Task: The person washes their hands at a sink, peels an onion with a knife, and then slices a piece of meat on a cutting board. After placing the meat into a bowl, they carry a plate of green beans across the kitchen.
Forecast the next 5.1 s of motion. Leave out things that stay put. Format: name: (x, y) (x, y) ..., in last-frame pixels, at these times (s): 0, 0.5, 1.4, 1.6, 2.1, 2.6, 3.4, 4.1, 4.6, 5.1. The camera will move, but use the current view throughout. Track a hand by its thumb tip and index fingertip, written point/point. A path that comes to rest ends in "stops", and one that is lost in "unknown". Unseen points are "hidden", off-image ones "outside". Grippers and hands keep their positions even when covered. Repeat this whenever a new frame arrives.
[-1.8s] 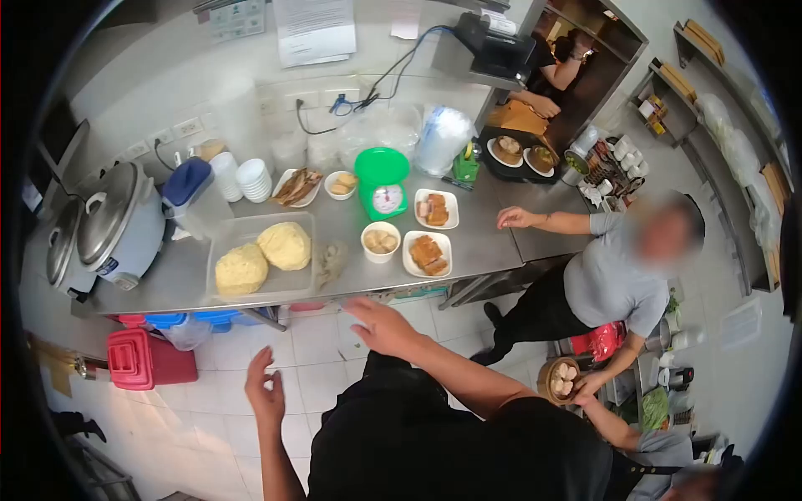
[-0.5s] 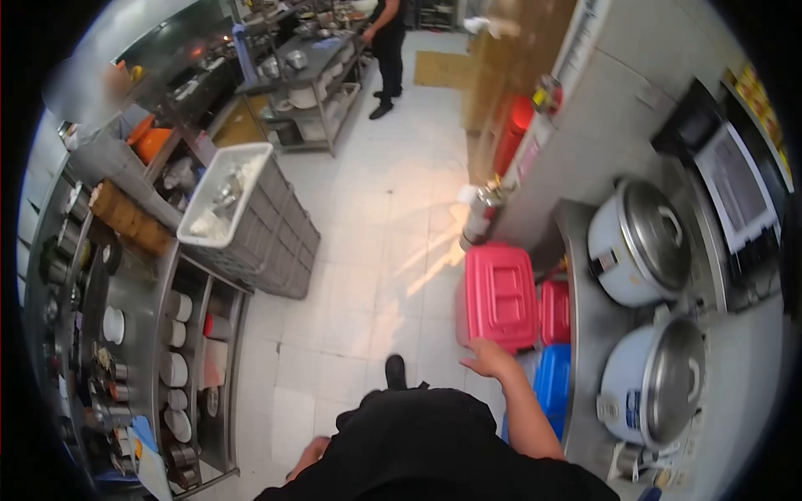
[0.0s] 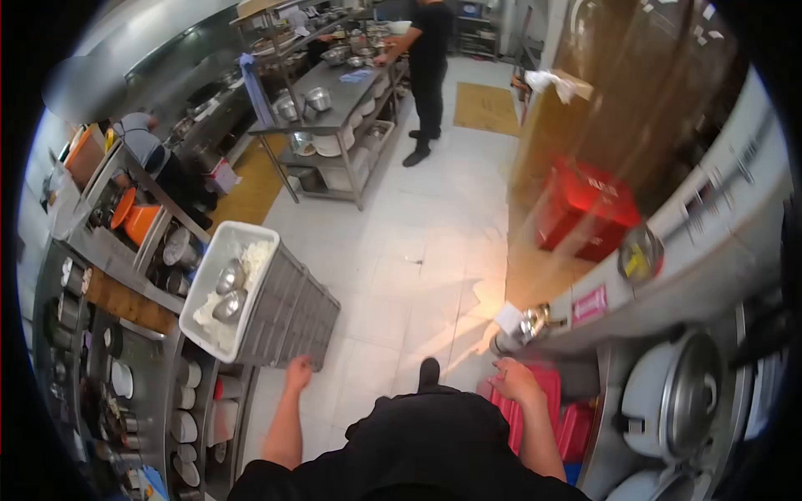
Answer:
left hand: (309, 367)/(309, 357) (343, 357)/(341, 362) (403, 178)/(399, 185) (412, 155)/(407, 162) (464, 66)/(463, 67) (449, 82)/(446, 84) (511, 31)/(513, 31) (561, 59)/(563, 62) (569, 61)/(571, 64) (569, 61)/(570, 63)
right hand: (489, 380)/(497, 366) (456, 193)/(461, 190) (485, 66)/(486, 69) (504, 73)/(507, 75) (518, 61)/(519, 63) (520, 38)/(522, 40) (556, 50)/(560, 54) (565, 55)/(564, 55) (564, 59)/(566, 62) (565, 52)/(567, 53)

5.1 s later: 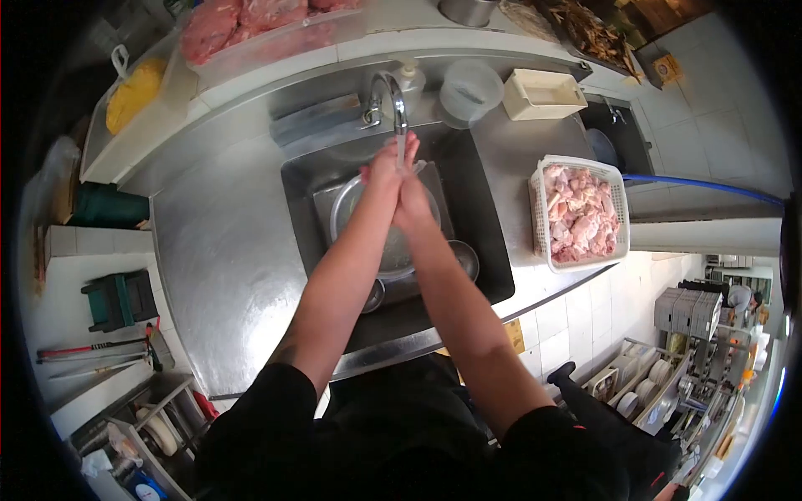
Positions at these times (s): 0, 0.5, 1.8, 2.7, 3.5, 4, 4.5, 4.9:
left hand: (396, 142)/(404, 136) (411, 170)/(410, 157) (417, 151)/(415, 145) (453, 336)/(449, 307) (559, 423)/(557, 413) (524, 481)/(527, 475) (484, 443)/(486, 431) (483, 429)/(483, 420)
right hand: (401, 155)/(392, 145) (407, 143)/(401, 145) (410, 155)/(407, 150) (483, 430)/(490, 416) outside/(386, 498) outside outside outside

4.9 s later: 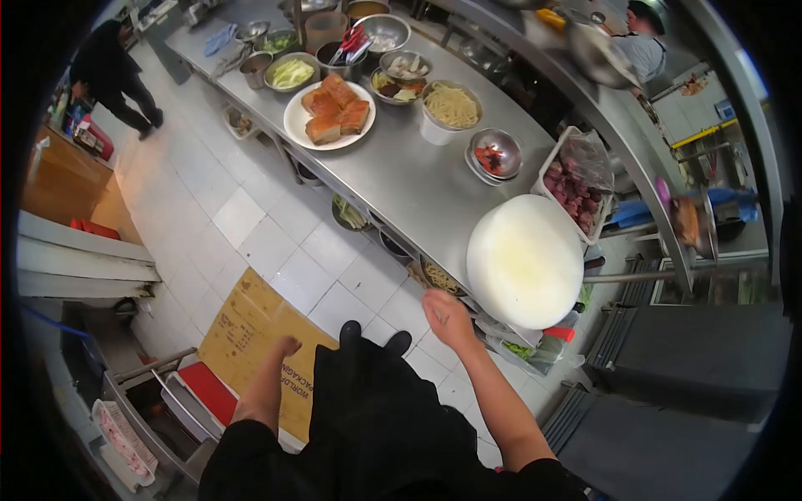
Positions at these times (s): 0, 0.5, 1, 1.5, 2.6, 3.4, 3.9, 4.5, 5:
steel bowl of peeled onions: (393, 244) (393, 244) (384, 252) (372, 262) (439, 209) stops
left hand: (301, 346)/(295, 345) (373, 265)/(369, 265) (390, 244)/(386, 243) (351, 279)/(351, 277) (410, 230)/(408, 222) (343, 437)/(340, 439) (350, 441)/(345, 441) (352, 445)/(345, 443) (351, 448)/(343, 444)
right hand: (426, 307)/(425, 299) (420, 238)/(426, 228) (420, 238)/(432, 237) (420, 238)/(427, 227) (457, 472)/(463, 468) (465, 478)/(460, 481) (466, 480)/(461, 483) stops

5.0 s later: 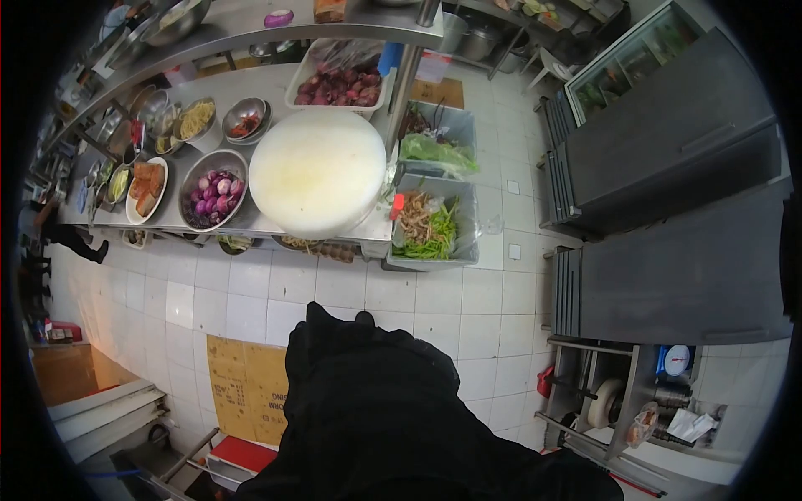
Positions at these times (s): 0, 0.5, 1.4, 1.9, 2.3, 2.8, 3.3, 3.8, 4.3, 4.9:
red-handled chef's knife: (397, 203) (397, 203) (397, 203) (398, 204) (391, 194) (646, 151) (483, 215) (505, 190) (426, 176) (418, 191)
red onion: hidden hidden hidden hidden (277, 103) (225, 172) (336, 223) (473, 176) (459, 175) (443, 177)
left hand: (305, 429)/(304, 429) (283, 429)/(281, 422) (281, 104)/(285, 105) (314, 97)/(315, 82) (287, 102)/(279, 97) (225, 172)/(231, 162) (323, 211)/(338, 209) (461, 173)/(465, 159) (449, 172)/(455, 169) (436, 172)/(444, 173)
right hand: (446, 420)/(448, 422) (470, 379)/(470, 379) (441, 237)/(446, 243) (398, 199)/(405, 192) (401, 189)/(402, 186) (694, 236)/(705, 219) (488, 240)/(477, 239) (517, 198)/(525, 196) (480, 203)/(494, 202) (474, 208)/(485, 206)

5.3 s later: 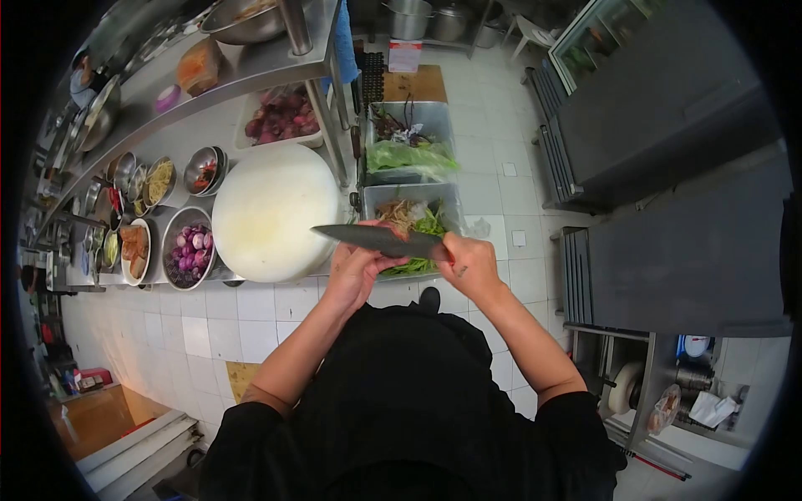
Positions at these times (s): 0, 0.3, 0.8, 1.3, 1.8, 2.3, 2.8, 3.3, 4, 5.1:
red-handled chef's knife: (386, 242) (443, 218) (343, 240) (349, 242) (409, 228) (435, 217) (398, 220) (381, 214) (350, 231) (440, 186)
red onion: (380, 233) (377, 234) (374, 217) (369, 227) (388, 245) (371, 231) (355, 205) (354, 220) (338, 251) (388, 230)
left hand: (376, 239)/(383, 224) (364, 231)/(379, 216) (350, 224)/(367, 207) (350, 227)/(367, 218) (371, 242)/(386, 228) (368, 237)/(368, 206) (335, 206)/(358, 200) (337, 223)/(362, 208) (329, 272)/(335, 233) (404, 246)/(395, 219)
right hand: (442, 251)/(454, 252) (462, 248)/(474, 250) (414, 249)/(426, 247) (419, 256)/(430, 253) (455, 255)/(463, 254) (461, 250)/(473, 236) (415, 268)/(421, 264) (392, 267)/(401, 265) (385, 281)/(396, 278) (420, 226)/(428, 208)

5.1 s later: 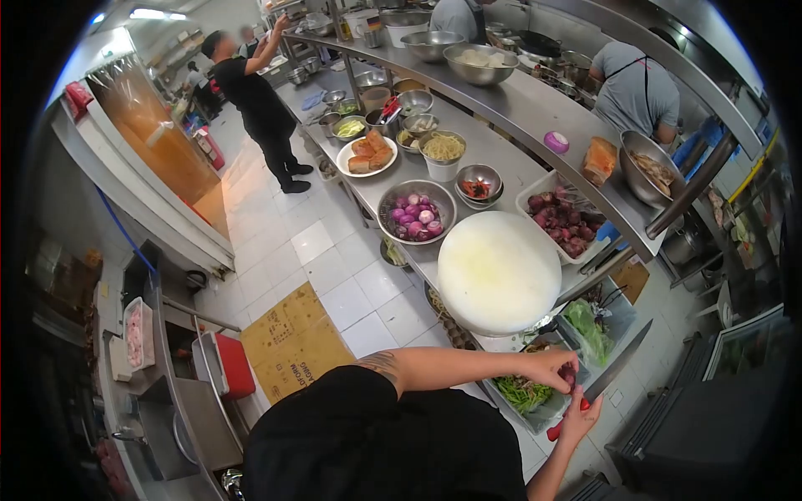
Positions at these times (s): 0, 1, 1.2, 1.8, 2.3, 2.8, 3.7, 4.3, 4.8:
red-handled chef's knife: (605, 376) (617, 368) (610, 360) (583, 349) (573, 350) (568, 345) (571, 350) (597, 374) (570, 348)
red onion: (566, 372) (573, 365) (558, 344) (564, 342) (580, 359) (575, 359) stops
left hand: (565, 391)/(575, 370) (566, 377)/(580, 351) (563, 358)/(566, 333) (563, 333)/(572, 333) (567, 349)/(577, 357) (564, 351)/(573, 358) (564, 349)/(574, 356) (569, 349)/(577, 350) (568, 349)/(577, 347)
right hand: (582, 389)/(593, 382) (586, 379)/(598, 375) (598, 374)/(608, 364) (574, 389)/(603, 369) (562, 394)/(601, 369) (558, 391)/(593, 364) (567, 396)/(604, 368) (587, 382)/(600, 367) (558, 393)/(583, 367)

